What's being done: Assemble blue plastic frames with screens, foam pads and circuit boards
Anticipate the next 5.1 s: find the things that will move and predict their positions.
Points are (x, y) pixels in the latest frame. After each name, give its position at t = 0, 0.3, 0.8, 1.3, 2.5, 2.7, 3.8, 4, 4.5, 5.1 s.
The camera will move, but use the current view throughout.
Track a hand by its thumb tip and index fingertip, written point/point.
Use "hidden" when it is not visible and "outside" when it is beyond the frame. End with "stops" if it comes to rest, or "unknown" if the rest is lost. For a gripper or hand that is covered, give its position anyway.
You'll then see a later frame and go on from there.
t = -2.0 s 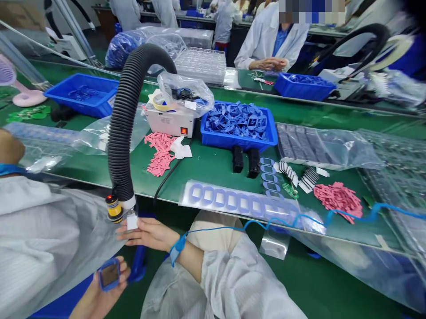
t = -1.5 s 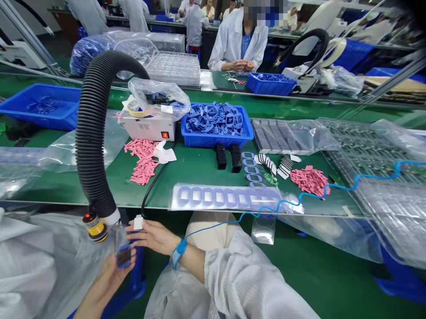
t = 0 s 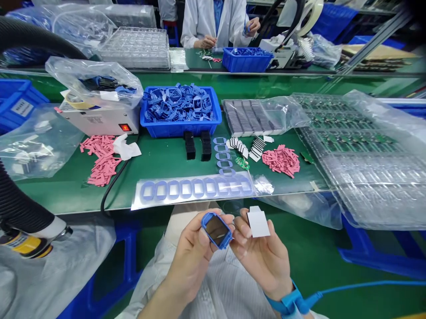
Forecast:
blue plastic frame with screen: (217, 230) (232, 229) (242, 229) (247, 230) (221, 225) (223, 224) (229, 227) (230, 228) (234, 231) (233, 232)
white rectangular pad: (258, 222) (268, 222) (292, 247) (252, 232) (220, 223) (222, 222) (228, 226) (229, 227) (234, 229) (233, 230)
pink foam strip: hidden hidden hidden hidden hidden (278, 170) (241, 229) (242, 232) (243, 239) (242, 243)
left hand: (204, 230)/(216, 214) (222, 229)/(230, 211) (238, 234)/(238, 211) (247, 240)/(244, 215) (216, 219)/(217, 209) (218, 220)/(219, 210) (224, 222)/(229, 213) (224, 223)/(230, 214) (228, 227)/(234, 215) (228, 227)/(234, 215)
right hand: (266, 221)/(247, 231) (277, 221)/(257, 231) (301, 264)/(292, 238) (257, 241)/(257, 235) (279, 166)/(281, 168) (279, 169)/(279, 171) (256, 226)/(241, 227) (259, 231)/(241, 232) (259, 253)/(245, 247) (257, 259)/(247, 249)

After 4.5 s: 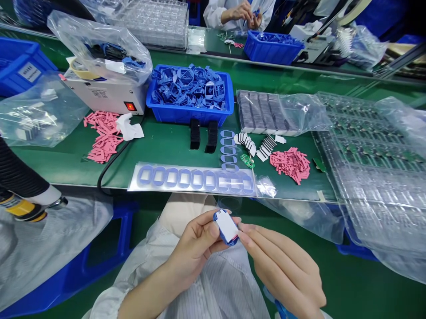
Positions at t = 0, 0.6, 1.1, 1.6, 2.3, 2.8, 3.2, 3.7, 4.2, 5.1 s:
blue plastic frame with screen: (226, 228) (226, 229) (229, 237) (232, 234) (228, 240) (228, 244) (228, 245) (228, 247) (225, 244) (237, 218)
white rectangular pad: (227, 226) (226, 227) (231, 237) (234, 233) (227, 237) (225, 244) (224, 244) (226, 247) (220, 239) hidden
pink foam strip: (235, 237) (234, 240) (241, 244) (245, 240) (238, 245) (235, 244) (234, 244) (235, 247) hidden hidden
left hand: (221, 222)/(229, 212) (221, 222)/(229, 211) (222, 244)/(227, 216) (227, 238)/(231, 212) (226, 271)/(239, 235) (225, 265)/(233, 250) (222, 265)/(234, 250) (219, 265)/(233, 256) (216, 253)/(228, 243) (239, 222)/(243, 213)
right hand: (249, 253)/(236, 245) (246, 259)/(237, 248) (237, 252)/(242, 229) (237, 256)/(245, 227) (229, 249)/(238, 231) (228, 254)/(234, 240) (228, 251)/(232, 240) (228, 253)/(233, 242) (229, 250)/(228, 240) (270, 203)/(264, 196)

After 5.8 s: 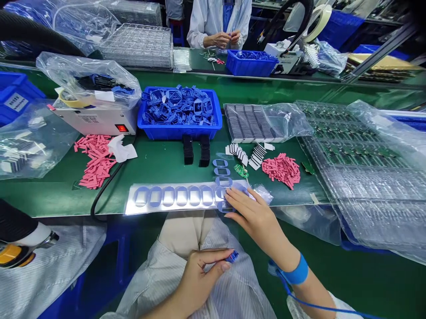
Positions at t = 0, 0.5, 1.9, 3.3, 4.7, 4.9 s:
blue plastic frame with screen: (231, 257) (226, 248) (99, 275) (67, 265) (232, 242) (230, 237)
blue-rimmed clear screen cover: (225, 206) (222, 203) (116, 267) (84, 272) (285, 262) (277, 253)
left hand: (233, 260)/(235, 251) (227, 252)/(229, 244) (96, 274)/(104, 263) (61, 265)/(67, 246) (217, 232)/(236, 229) (217, 226)/(234, 224)
right hand: (229, 210)/(224, 196) (224, 208)/(221, 194) (125, 259)/(110, 262) (84, 263)/(82, 275) (298, 246)/(267, 242) (292, 243)/(265, 240)

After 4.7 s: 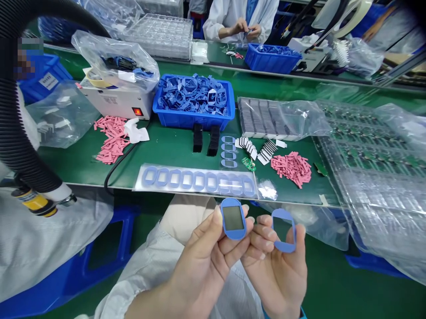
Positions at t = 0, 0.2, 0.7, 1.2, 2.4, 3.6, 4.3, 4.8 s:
blue plastic frame with screen: (233, 218) (231, 213) (231, 210) (217, 201) (236, 216) (245, 235) (240, 218) (241, 220)
blue-rimmed clear screen cover: (284, 230) (277, 224) (275, 222) (238, 211) (231, 215) (245, 238) (241, 221) (241, 220)
left hand: (219, 208)/(237, 206) (220, 204)/(236, 201) (219, 200)/(235, 197) (209, 194)/(225, 194) (219, 228)/(238, 212) (257, 240)/(254, 233) (225, 219)/(237, 217) (237, 225)/(237, 222)
right hand: (299, 225)/(268, 218) (293, 223)/(266, 217) (288, 219)/(262, 211) (230, 221)/(243, 196) (228, 227)/(239, 206) (250, 237)/(244, 230) (236, 220)/(244, 209) (248, 221)/(245, 218)

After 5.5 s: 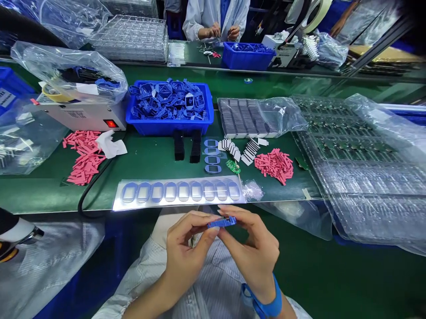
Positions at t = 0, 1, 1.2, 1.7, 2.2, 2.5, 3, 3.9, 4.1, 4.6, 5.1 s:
blue plastic frame with screen: (222, 222) (216, 229) (231, 241) (245, 221) (230, 218) (234, 207) (211, 214) (203, 227) (205, 227) (207, 220) (217, 226)
white rectangular pad: hidden (220, 228) (226, 242) (226, 230) (222, 227) (233, 216) (219, 218) hidden hidden hidden hidden
pink foam strip: hidden (211, 232) (220, 254) (226, 243) (225, 239) (237, 228) (223, 230) hidden hidden hidden hidden
blue-rimmed clear screen cover: (222, 221) hidden hidden hidden hidden hidden hidden hidden hidden (207, 218) (217, 224)
green circuit board: (302, 162) (302, 162) (302, 162) (299, 162) (281, 174) (260, 187) (234, 200) (216, 228) (216, 228) (217, 226) (220, 232)
left hand: (217, 226)/(218, 224) (220, 252)/(202, 211) (216, 231)/(230, 217) (220, 217)/(233, 216) (219, 221)/(230, 218) (226, 212)/(239, 205) (212, 211)/(224, 206) (220, 240)/(213, 213) (222, 241)/(213, 213) (218, 225)/(215, 215) (220, 231)/(223, 220)
right hand: (219, 225)/(226, 216) (231, 226)/(229, 217) (232, 231)/(225, 228) (296, 160)/(300, 158) unknown

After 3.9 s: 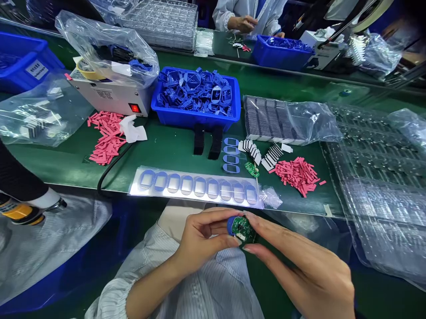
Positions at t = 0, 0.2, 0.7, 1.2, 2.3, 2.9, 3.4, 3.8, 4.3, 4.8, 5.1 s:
blue plastic frame with screen: (237, 228) (237, 228) (242, 222) (252, 230) (273, 217) (286, 72) (384, 41) stops
blue-rimmed clear screen cover: hidden hidden (242, 219) (252, 228) hidden (287, 70) (385, 39) stops
green circuit board: (244, 230) (243, 230) (246, 228) (253, 234) (278, 220) (276, 92) hidden hidden hidden hidden hidden
dark rectangular screen: hidden hidden hidden hidden hidden hidden hidden (212, 152) (212, 154) (233, 175) (241, 230)
left hand: (243, 243)/(238, 213) (245, 244)/(237, 213) (241, 227)/(238, 216) (243, 233)/(249, 223) (246, 233)/(254, 211) (201, 191)/(208, 183) (201, 191)/(209, 183) (201, 189)/(210, 181) (202, 189)/(212, 181) (207, 195)/(218, 193) (247, 247)/(252, 234)
right hand: (251, 244)/(251, 223) (251, 242)/(251, 222) (244, 242)/(249, 218) (250, 229)/(248, 230) (255, 236)/(259, 215) (287, 82)/(283, 84) (261, 118)/(259, 120) (208, 154)/(220, 157) (214, 155)/(221, 157) (235, 169)/(232, 177) (244, 227)/(247, 224)

